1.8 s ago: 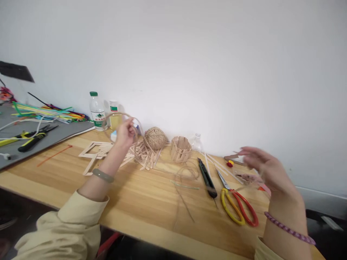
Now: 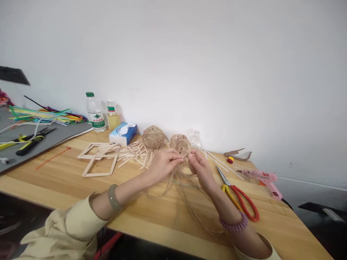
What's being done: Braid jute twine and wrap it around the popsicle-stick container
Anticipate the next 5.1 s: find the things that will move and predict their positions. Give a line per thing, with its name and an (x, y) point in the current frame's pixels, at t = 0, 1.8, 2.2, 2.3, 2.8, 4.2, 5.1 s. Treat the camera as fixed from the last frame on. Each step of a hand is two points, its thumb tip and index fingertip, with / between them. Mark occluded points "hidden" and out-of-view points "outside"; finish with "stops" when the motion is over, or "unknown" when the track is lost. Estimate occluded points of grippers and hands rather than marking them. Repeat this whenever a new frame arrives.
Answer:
partly braided jute twine strands: (184, 162) (182, 147) (182, 162) (183, 162) (182, 165) (187, 164) (186, 165)
left hand: (183, 159)/(186, 160) (151, 138)/(154, 129) (167, 152)/(173, 155) (176, 156)/(180, 159) (182, 166)/(180, 173) (187, 161)/(182, 168) (187, 163)/(183, 173)
right hand: (189, 154)/(187, 157) (239, 145)/(232, 146) (191, 156)/(189, 163) (186, 159)/(185, 168) (182, 166)/(182, 174) (190, 155)/(188, 160) (190, 156)/(187, 165)

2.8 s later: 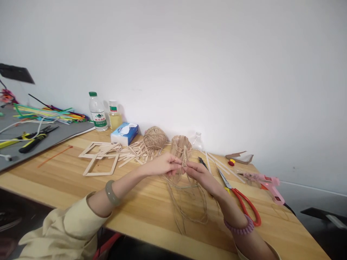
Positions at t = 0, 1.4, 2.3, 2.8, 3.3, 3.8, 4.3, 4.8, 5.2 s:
left hand: (183, 168)/(181, 175) (188, 163)/(183, 170) (188, 165)/(184, 175) (186, 159)/(183, 164) (186, 165)/(184, 165) (182, 160)/(187, 161) (180, 161)/(181, 164) (181, 168)/(185, 167) (177, 166)/(177, 173)
right hand: (183, 167)/(183, 176) (191, 156)/(189, 161) (191, 157)/(188, 167) (188, 159)/(185, 164) (186, 161)/(187, 166) (183, 160)/(183, 167) (183, 162)/(189, 173) (181, 165)/(184, 174) (181, 168)/(190, 178)

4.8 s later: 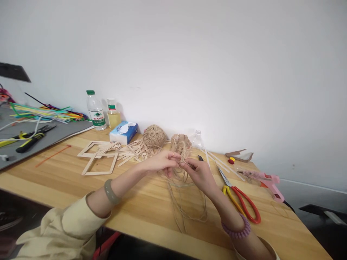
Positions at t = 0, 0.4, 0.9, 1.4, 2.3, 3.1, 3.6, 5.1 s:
partly braided jute twine strands: (181, 165) (181, 165) (182, 161) (175, 154) (175, 163) (191, 166) (188, 165) (184, 161)
left hand: (181, 166)/(185, 166) (177, 165)/(177, 172) (180, 156)/(177, 164) (163, 134)/(159, 137) (167, 133)/(164, 137) (190, 165)/(183, 175) (189, 160)/(185, 165) (182, 160)/(187, 158)
right hand: (181, 164)/(184, 173) (181, 166)/(190, 176) (188, 161)/(187, 165) (182, 167)/(185, 158) (206, 159)/(200, 163) (194, 155)/(188, 165) (190, 159)/(193, 168) (185, 160)/(185, 165)

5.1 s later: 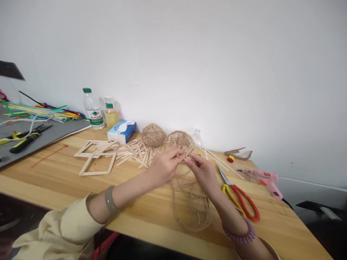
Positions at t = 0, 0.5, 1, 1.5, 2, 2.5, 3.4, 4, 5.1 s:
partly braided jute twine strands: (184, 160) (183, 162) (183, 163) (183, 163) (181, 165) (183, 164) (177, 155) (176, 144) (187, 160)
left hand: (182, 159)/(187, 157) (178, 159)/(182, 160) (179, 160)/(184, 158) (178, 160)/(184, 167) (175, 164)/(174, 170) (184, 160)/(180, 165) (173, 145)/(168, 150) (115, 116)/(115, 119) (190, 161)/(187, 169)
right hand: (184, 159)/(185, 164) (185, 161)/(183, 167) (182, 160)/(182, 165) (184, 163)/(192, 170) (183, 168)/(189, 173) (186, 162)/(190, 171) (195, 159)/(194, 162) (332, 152)/(322, 158) (196, 153)/(186, 163)

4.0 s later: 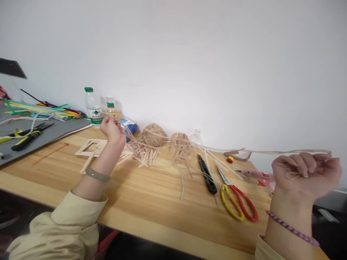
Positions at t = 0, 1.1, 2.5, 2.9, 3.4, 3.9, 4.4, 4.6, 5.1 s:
partly braided jute twine strands: (176, 144) (187, 160) (183, 158) (186, 159) (183, 160) (184, 161) (180, 163) (180, 159) (179, 158)
left hand: (117, 116)/(116, 118) (191, 160)/(187, 168) (180, 159)/(186, 156) (181, 164)/(184, 161) (182, 160)/(186, 157) (182, 158)/(186, 157) (180, 158)/(179, 164) (179, 152)/(177, 157) (174, 143)/(169, 144)
right hand: (329, 153)/(319, 160) (196, 153)/(187, 162) (188, 156)/(184, 159) (189, 156)/(188, 165) (186, 159)/(185, 167) (187, 160)/(185, 162) (186, 161)/(186, 161) (188, 162)/(187, 163) (190, 162)/(196, 162)

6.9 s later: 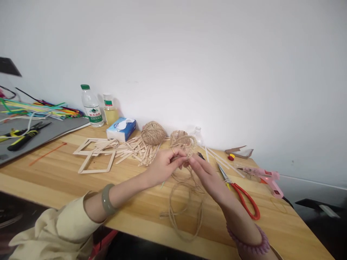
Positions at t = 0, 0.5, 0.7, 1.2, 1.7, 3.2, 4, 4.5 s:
partly braided jute twine strands: (188, 162) (190, 160) (188, 162) (187, 164) (185, 160) (184, 161) (180, 159) (184, 161)
left hand: (187, 158)/(186, 163) (187, 159)/(183, 168) (188, 157)/(183, 165) (187, 164)/(184, 165) (185, 158)/(190, 159) (180, 160)/(183, 161) (182, 152)/(180, 160) (186, 157)/(183, 163)
right hand: (189, 158)/(188, 170) (193, 154)/(187, 161) (189, 155)/(192, 163) (189, 158)/(191, 166) (187, 156)/(186, 163) (186, 161)/(188, 173) (176, 171)/(174, 175) (186, 162)/(180, 162)

